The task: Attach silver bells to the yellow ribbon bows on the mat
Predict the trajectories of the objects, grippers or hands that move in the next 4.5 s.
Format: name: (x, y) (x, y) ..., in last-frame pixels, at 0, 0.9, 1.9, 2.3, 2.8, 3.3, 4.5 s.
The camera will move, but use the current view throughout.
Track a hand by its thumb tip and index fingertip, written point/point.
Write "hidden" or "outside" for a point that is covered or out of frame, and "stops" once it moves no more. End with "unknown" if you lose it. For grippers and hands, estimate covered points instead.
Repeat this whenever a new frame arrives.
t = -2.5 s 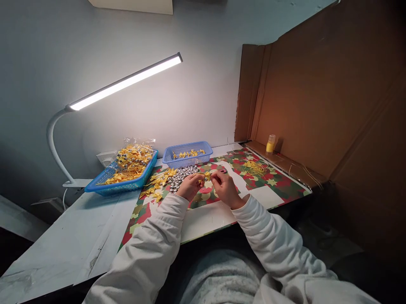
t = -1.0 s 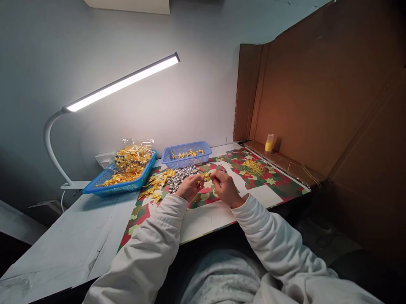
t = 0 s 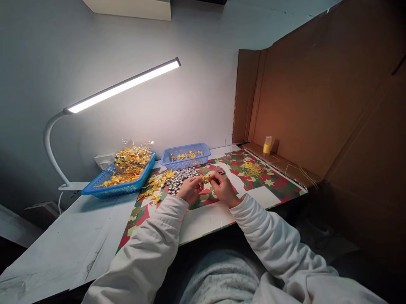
left hand: (205, 179)/(201, 182) (208, 180)/(203, 174) (208, 179)/(204, 176) (208, 180)/(208, 177) (209, 179)/(207, 178) stops

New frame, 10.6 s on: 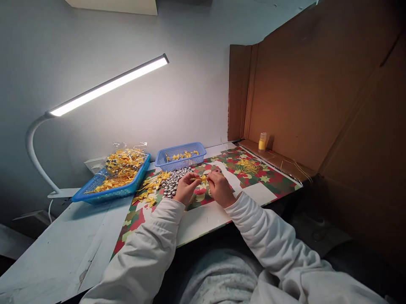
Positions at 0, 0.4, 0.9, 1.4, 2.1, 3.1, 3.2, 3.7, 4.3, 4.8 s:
right hand: (212, 179)/(207, 184) (210, 179)/(206, 184) (210, 181)/(207, 184) (209, 181)/(206, 184) (202, 184)/(203, 185) stops

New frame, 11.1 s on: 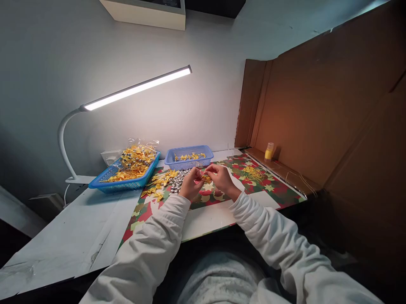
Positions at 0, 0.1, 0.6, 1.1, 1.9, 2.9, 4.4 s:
yellow ribbon bow with gold tie: (207, 178) (207, 180) (207, 180) (207, 181) (207, 181) (209, 181) (210, 187)
left hand: (205, 180)/(198, 179) (205, 180)/(198, 179) (204, 180)/(197, 178) (204, 181)/(198, 180) (205, 182)/(203, 180) (209, 181)/(205, 181) (207, 184)/(206, 186)
right hand: (206, 171)/(205, 174) (206, 167)/(205, 169) (209, 150)/(211, 151) (215, 139)/(216, 141) (214, 138)/(215, 142) (217, 157)/(218, 156) (210, 181)/(210, 185)

